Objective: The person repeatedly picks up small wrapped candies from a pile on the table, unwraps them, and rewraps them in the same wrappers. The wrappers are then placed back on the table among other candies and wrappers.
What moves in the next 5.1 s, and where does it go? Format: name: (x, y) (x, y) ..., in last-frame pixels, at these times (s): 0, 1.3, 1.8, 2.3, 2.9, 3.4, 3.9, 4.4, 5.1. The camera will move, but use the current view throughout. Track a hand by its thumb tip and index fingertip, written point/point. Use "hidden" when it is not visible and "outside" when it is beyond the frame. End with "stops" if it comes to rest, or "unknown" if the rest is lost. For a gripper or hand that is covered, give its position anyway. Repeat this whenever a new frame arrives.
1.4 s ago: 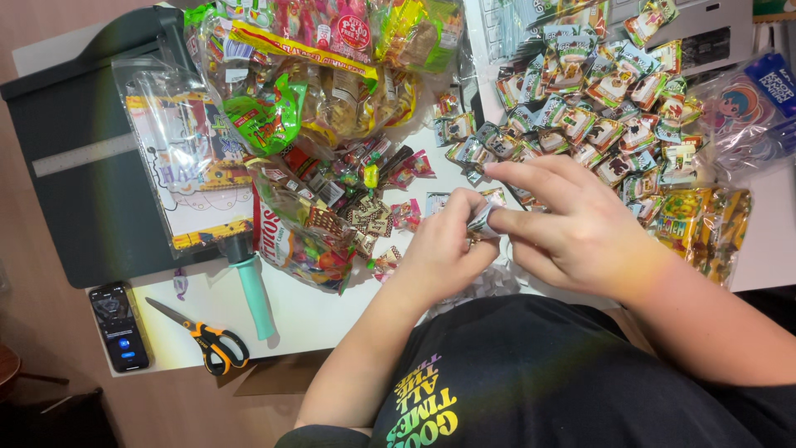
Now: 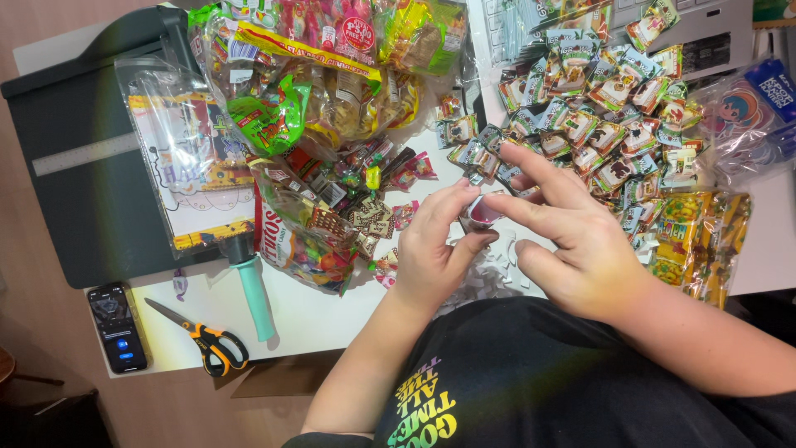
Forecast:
small printed paper pouch: (480, 214) (490, 221) (496, 220) (500, 223) (503, 230) (509, 231) stops
pink wrapped candy: (481, 213) (491, 231) hidden hidden (504, 234) (509, 235) hidden hidden hidden
left hand: (489, 231)/(474, 192) (496, 237)/(490, 198) (499, 231)/(493, 195) (503, 235)/(495, 199) (506, 243)/(498, 202) (513, 246)/(506, 205) (515, 237)/(508, 207) (513, 240)/(507, 209) (510, 232)/(508, 206)
right hand: (526, 240)/(486, 200) (522, 218)/(495, 225) (502, 218)/(501, 215) (500, 227)/(500, 221) (525, 224)/(499, 218) (540, 223)/(519, 236) (523, 227)/(523, 219) (513, 234)/(517, 234) (514, 206)/(521, 219)

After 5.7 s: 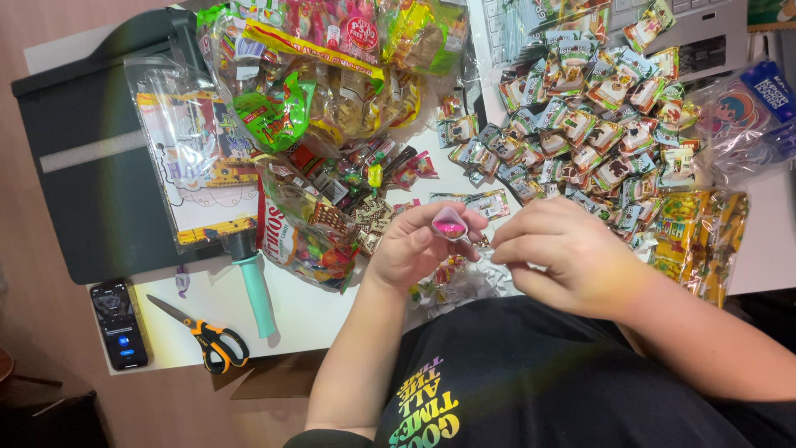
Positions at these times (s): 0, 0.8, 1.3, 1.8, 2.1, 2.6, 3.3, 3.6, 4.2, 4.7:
small printed paper pouch: (451, 230) (489, 240) (499, 236) (511, 236) (506, 244) (500, 236) (485, 246) (490, 243) (498, 142) hidden
left hand: (429, 233)/(460, 209) (470, 237)/(506, 223) (480, 235)/(496, 191) (482, 245)/(498, 197) (478, 248)/(499, 204) (480, 243)/(490, 205) (487, 239)/(486, 239) (484, 241)/(481, 239) (469, 203)/(460, 185) (479, 218)/(473, 191)
right hand: (508, 260)/(498, 266) (490, 263)/(496, 250) (494, 257)/(505, 243) (509, 265)/(547, 171) (509, 264)/(533, 187) (508, 250)/(524, 185) (490, 241)/(487, 240) (500, 239)/(495, 239) (508, 147)/(508, 145) (501, 169)/(506, 163)

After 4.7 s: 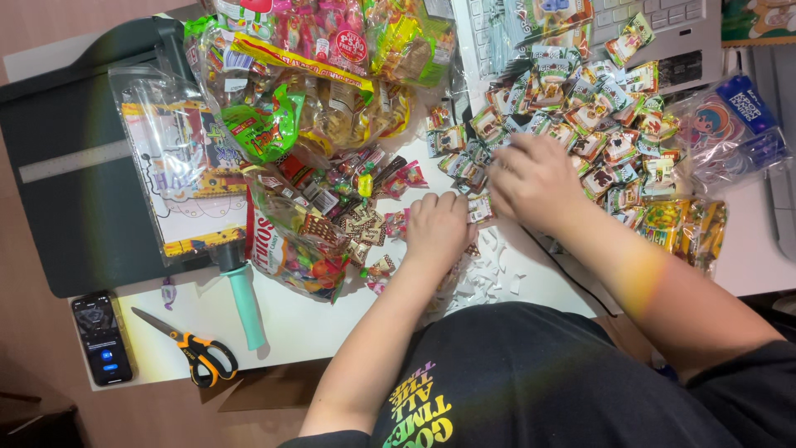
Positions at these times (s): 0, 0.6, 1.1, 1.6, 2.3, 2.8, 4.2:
small printed paper pouch: (479, 209) (463, 217) (455, 220) (457, 219) (461, 221) (467, 225) (460, 230)
left hand: (469, 226)/(462, 200) (475, 237)/(431, 169) (471, 233)/(455, 193) (471, 231)/(459, 193) (473, 233)/(463, 197) (477, 230)/(471, 202) (453, 245)/(462, 210)
right hand: (490, 179)/(495, 174) (470, 236)/(482, 220) (465, 235)/(472, 211) (473, 217)/(471, 196) (475, 217)/(474, 201) (476, 218)/(485, 210) (471, 242)/(478, 230)

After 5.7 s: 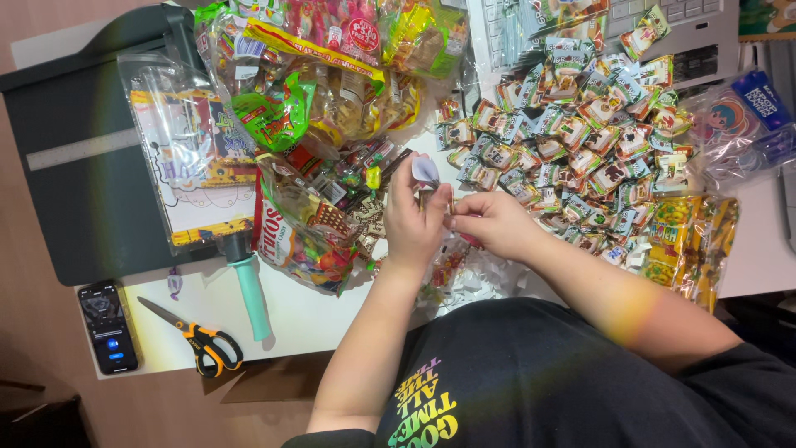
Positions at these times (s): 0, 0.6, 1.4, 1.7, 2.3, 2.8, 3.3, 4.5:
small printed paper pouch: (424, 177) (445, 185) (468, 192) (478, 203) (471, 203) (486, 204) (495, 205) (486, 265)
pink wrapped candy: (465, 234) (502, 177) (478, 188) (476, 193) (472, 203) (488, 209) hidden (484, 266)
left hand: (441, 185)/(413, 155) (444, 194)/(432, 165) (473, 197)/(459, 169) (474, 205)/(477, 181) (489, 211)/(472, 179) (496, 210)/(481, 181) (496, 207)/(496, 182) (467, 285)/(493, 265)
right hand: (453, 221)/(448, 220) (489, 190)/(509, 158) (475, 199)/(479, 190) (469, 213)/(477, 207) (499, 214)/(474, 192) (505, 197)/(498, 190) (504, 190)/(503, 197) (488, 287)/(470, 252)

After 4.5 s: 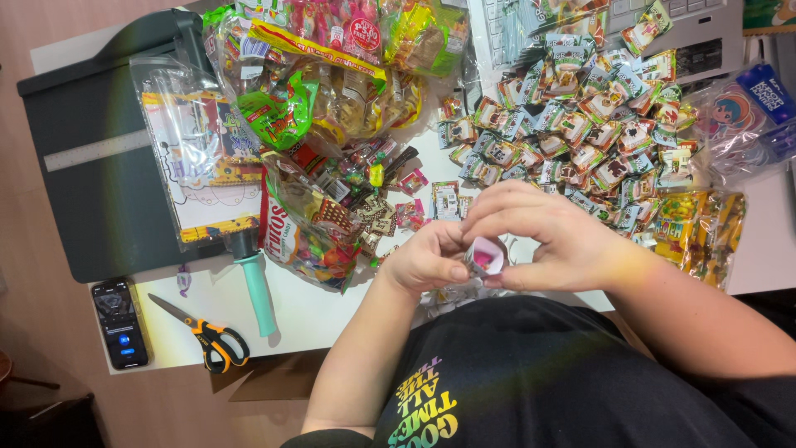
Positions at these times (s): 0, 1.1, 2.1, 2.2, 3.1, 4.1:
small printed paper pouch: (485, 258) (481, 250) (477, 257) (473, 249) (493, 143) hidden
small printed paper pouch: (445, 200) (445, 200) (445, 200) (445, 200) (456, 199) (481, 211)
left hand: (466, 278)/(493, 259) (475, 261)/(479, 211) (473, 262)/(463, 264) (465, 248)/(456, 251) (443, 198)/(447, 199) (480, 241)/(481, 193)
right hand: (486, 279)/(468, 244) (491, 251)/(485, 248) (479, 260)/(473, 263) (478, 249)/(475, 252) (498, 155)/(494, 147) (476, 235)/(481, 190)

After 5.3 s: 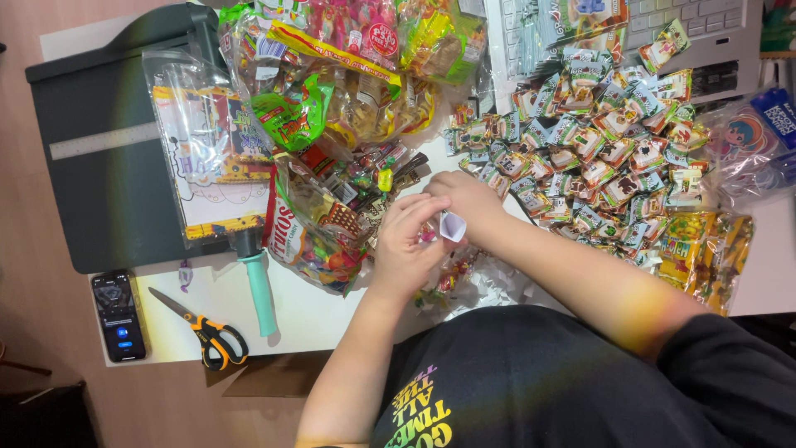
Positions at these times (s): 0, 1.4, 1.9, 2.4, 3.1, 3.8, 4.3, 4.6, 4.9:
small printed paper pouch: (450, 227) (490, 209) (492, 213) (496, 216) (511, 216) (507, 224) (475, 203) (446, 210) (480, 242)
pink wrapped candy: hidden (501, 201) (498, 208) (495, 214) hidden hidden (472, 199) hidden hidden
left hand: (464, 239)/(447, 203) (501, 218)/(481, 185) (492, 215)/(485, 192) (506, 219)/(490, 200) (508, 223)/(507, 204) (508, 226)/(503, 205) (469, 206)/(463, 181) (461, 227)/(468, 183) (461, 256)/(500, 233)
right hand: (432, 213)/(428, 195) (502, 232)/(495, 208) (493, 230)/(495, 222) (506, 212)/(503, 207) (516, 205)/(513, 202) (509, 212)/(512, 218) (550, 226)/(544, 228) (515, 262)/(504, 263) (498, 266)/(498, 210)

